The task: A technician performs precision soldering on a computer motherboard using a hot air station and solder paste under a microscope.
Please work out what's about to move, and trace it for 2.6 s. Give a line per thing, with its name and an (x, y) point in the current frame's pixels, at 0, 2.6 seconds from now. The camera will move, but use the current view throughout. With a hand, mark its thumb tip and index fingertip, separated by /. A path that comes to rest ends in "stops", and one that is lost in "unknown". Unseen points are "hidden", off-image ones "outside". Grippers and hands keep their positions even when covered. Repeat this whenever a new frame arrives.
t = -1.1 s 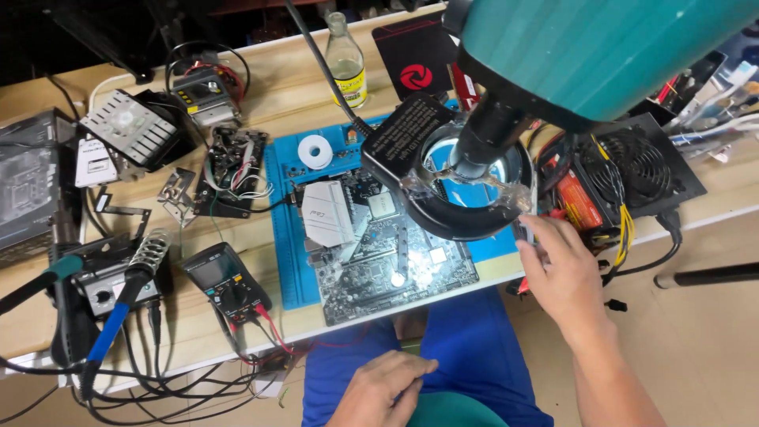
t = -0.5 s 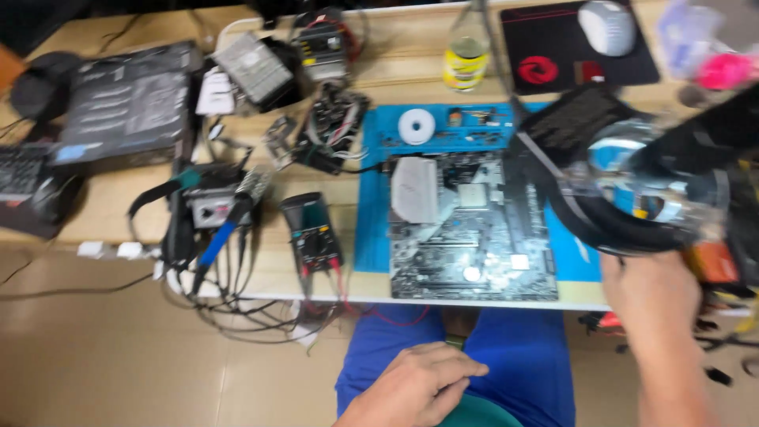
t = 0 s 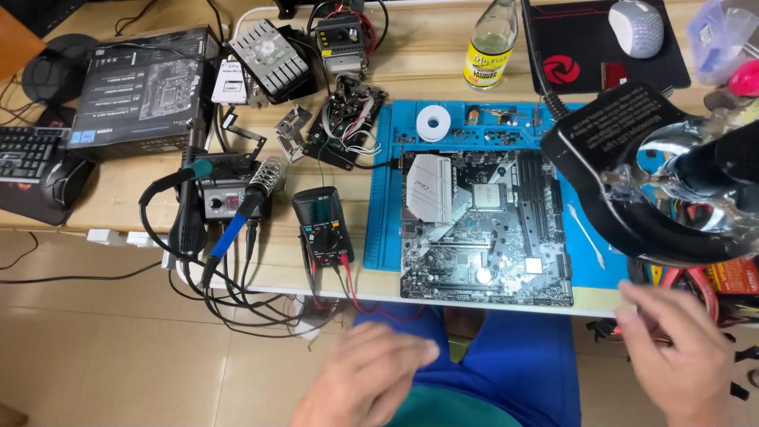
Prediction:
black hot air gun: (189, 217) outside
left hand: (416, 362)/(435, 351) outside
right hand: (622, 311)/(627, 286) outside

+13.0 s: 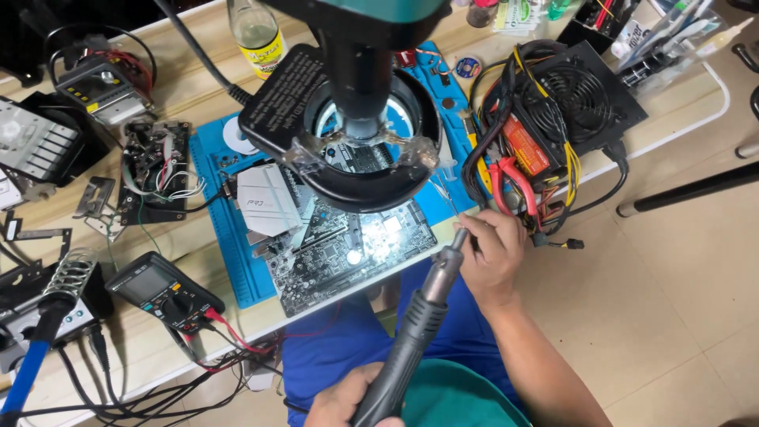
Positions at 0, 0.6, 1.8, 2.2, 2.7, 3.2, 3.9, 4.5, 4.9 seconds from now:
black hot air gun: (406, 350) (550, 311) (643, 304) (537, 232) (452, 209) (447, 209) (443, 207) (449, 207) (456, 205)
metal tweezers: (445, 193) (443, 199) hidden (331, 213) (287, 252) (264, 280) (277, 280) (259, 277) (246, 280)
left hand: (406, 414)/(399, 369) (518, 387)/(516, 316) (411, 228)/(425, 234) (319, 228)/(314, 219) (251, 263)/(257, 252) (235, 287)/(231, 275) (260, 286)/(255, 269) (237, 288)/(239, 277) (233, 291)/(227, 278)
right hand: (461, 218)/(465, 220) (529, 367)/(530, 345) (608, 331)/(676, 313) (489, 250)/(499, 201) (414, 225)/(425, 194) (408, 222)/(416, 201) (400, 231)/(411, 190) (406, 231)/(417, 198) (415, 226)/(430, 184)

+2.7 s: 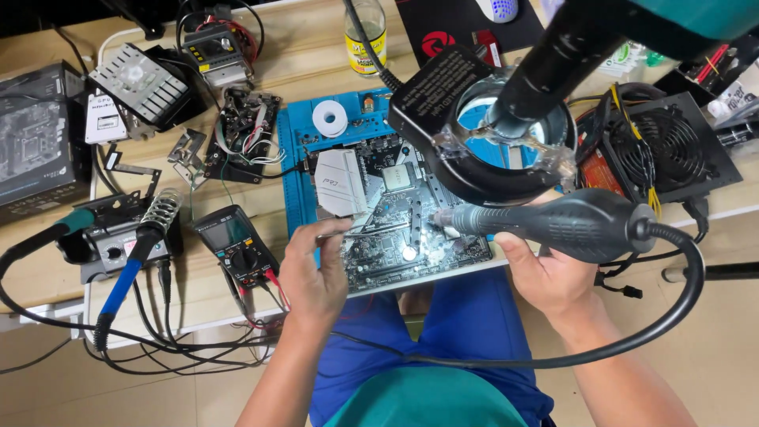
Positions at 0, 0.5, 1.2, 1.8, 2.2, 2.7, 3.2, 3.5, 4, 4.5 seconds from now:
black hot air gun: (546, 223) (537, 223) (528, 221) (530, 223) (542, 221) (533, 223) stops
metal tweezers: (368, 231) (338, 253) (349, 256) (336, 249) (321, 250) (343, 242) stops
left hand: (335, 233)/(342, 225) (313, 253)/(311, 241) (332, 258)/(331, 241) (315, 254)/(317, 245) (308, 256)/(304, 243) (329, 253)/(309, 240) (331, 254)/(315, 245) (332, 255)/(316, 245) stops
right hand: (503, 231)/(520, 204) (494, 227)/(506, 209) (478, 235)/(499, 198) (481, 237)/(498, 208) (494, 233)/(517, 197) (487, 236)/(504, 205) (478, 226)/(496, 205) (476, 224)/(497, 198) (472, 224)/(495, 188) (476, 225)/(499, 190)

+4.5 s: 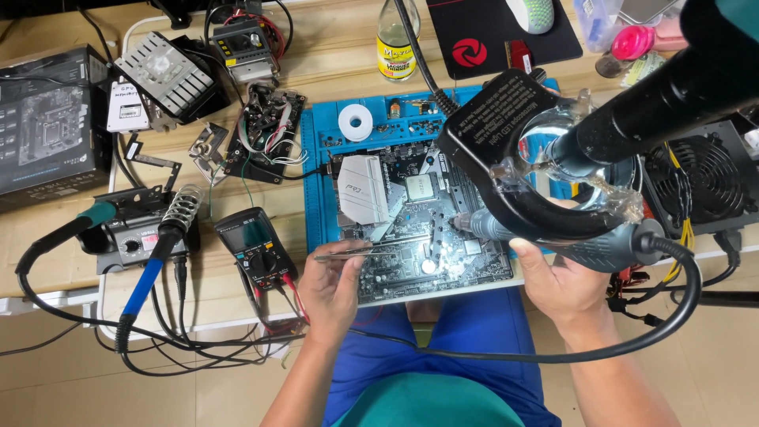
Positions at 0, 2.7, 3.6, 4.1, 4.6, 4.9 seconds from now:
black hot air gun: (569, 241) outside outside outside outside outside
metal tweezers: (370, 248) (574, 173) stops
black and yellow power supply cable bundle: hidden (692, 165) (692, 165) (692, 165) (689, 174) (705, 180)
left hand: (358, 258)/(346, 248) (621, 291)/(617, 213) (593, 284)/(600, 221) (572, 272)/(558, 211) (603, 276)/(613, 226) (626, 287)/(653, 240)
right hand: (508, 239)/(536, 204) outside outside unknown

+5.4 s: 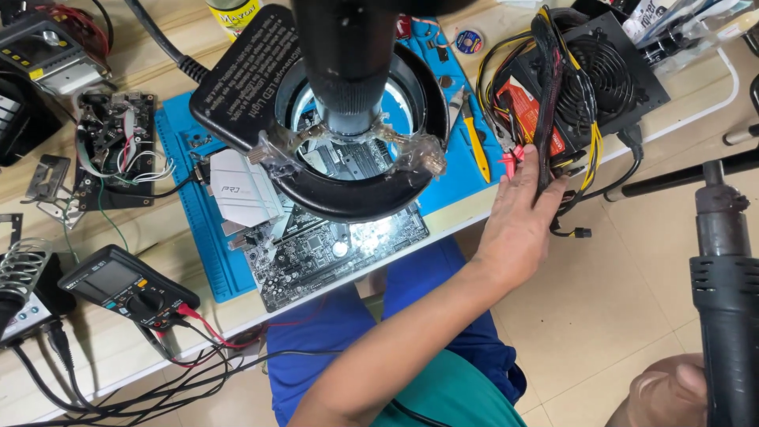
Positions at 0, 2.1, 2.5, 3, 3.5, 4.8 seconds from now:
black hot air gun: (731, 320) hidden (717, 335) (706, 339) (698, 341) (471, 312)
red-handled pliers: (511, 161) (496, 185) (494, 191) (481, 171) (500, 154) (527, 153)
black and yellow power supply cable bundle: (549, 107) (512, 97) stops
left hand: (534, 218)/(563, 177) (503, 207)/(500, 187) (487, 182)/(490, 173) (471, 181)/(466, 167) (479, 181)/(492, 172) (475, 316)/(482, 324)

